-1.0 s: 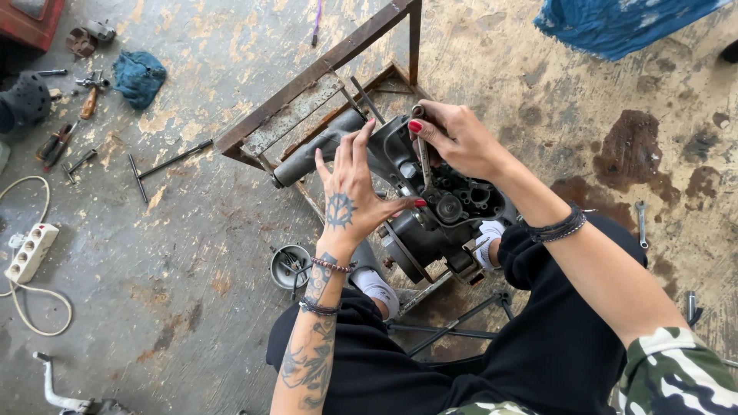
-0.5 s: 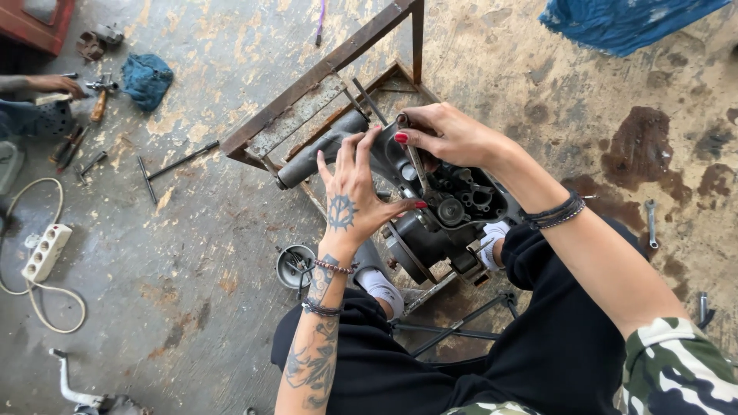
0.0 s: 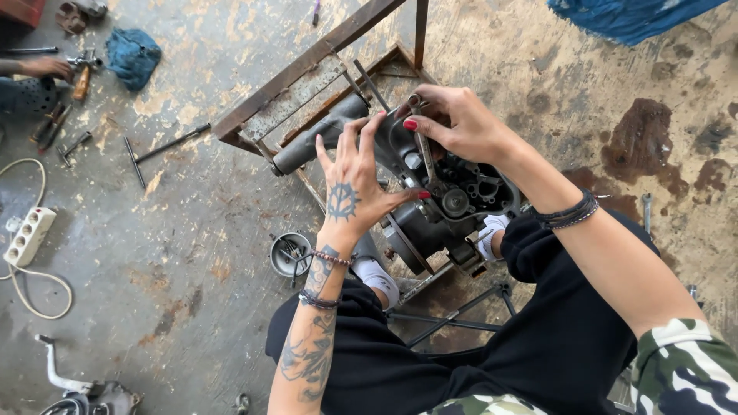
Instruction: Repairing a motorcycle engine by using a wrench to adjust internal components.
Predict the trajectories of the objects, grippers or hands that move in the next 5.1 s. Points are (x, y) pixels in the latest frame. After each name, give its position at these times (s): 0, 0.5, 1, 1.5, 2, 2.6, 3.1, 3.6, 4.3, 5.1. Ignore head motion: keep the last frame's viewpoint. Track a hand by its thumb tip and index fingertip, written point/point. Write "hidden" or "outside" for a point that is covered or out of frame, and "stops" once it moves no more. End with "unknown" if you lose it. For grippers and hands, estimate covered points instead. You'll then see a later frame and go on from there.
metal combination wrench: (424, 145) (422, 146) (405, 162) (425, 149) (459, 144) (434, 143) (413, 157) (426, 154) (428, 148) (397, 172)
left hand: (430, 195)/(382, 111) (431, 193)/(383, 111) (424, 193)/(377, 120) (428, 198)/(379, 114) (428, 197)/(381, 113) (420, 196)/(382, 117) (415, 199)/(379, 116) (412, 198)/(378, 118) (414, 198)/(379, 117) (406, 202)/(374, 144)
right hand: (402, 124)/(402, 112) (406, 131)/(396, 99) (387, 152)/(375, 129) (405, 139)/(400, 109) (454, 131)/(463, 112) (418, 132)/(416, 91) (392, 148)/(380, 119) (416, 145)/(410, 116) (413, 136)/(410, 93) (390, 167)/(364, 143)

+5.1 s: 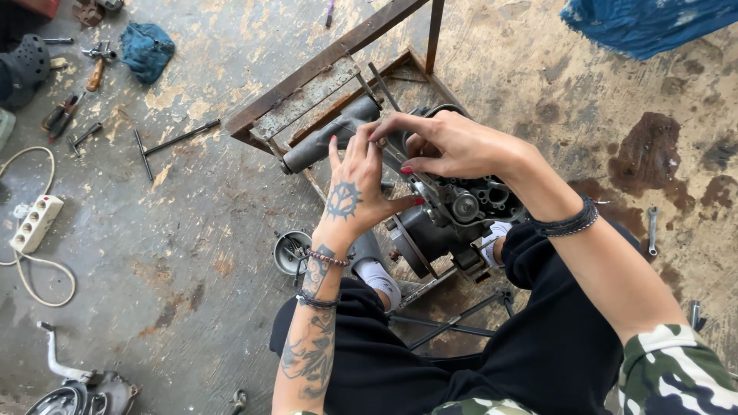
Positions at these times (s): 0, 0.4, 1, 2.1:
metal combination wrench: (409, 172) (412, 169) (452, 150) (429, 161)
left hand: (415, 203)/(386, 144) (412, 197)/(391, 127) (416, 191)/(393, 118) (413, 188)/(393, 118)
right hand: (402, 167)/(378, 142) (408, 168)/(388, 135) (445, 148)/(449, 98) (420, 154)/(402, 111)

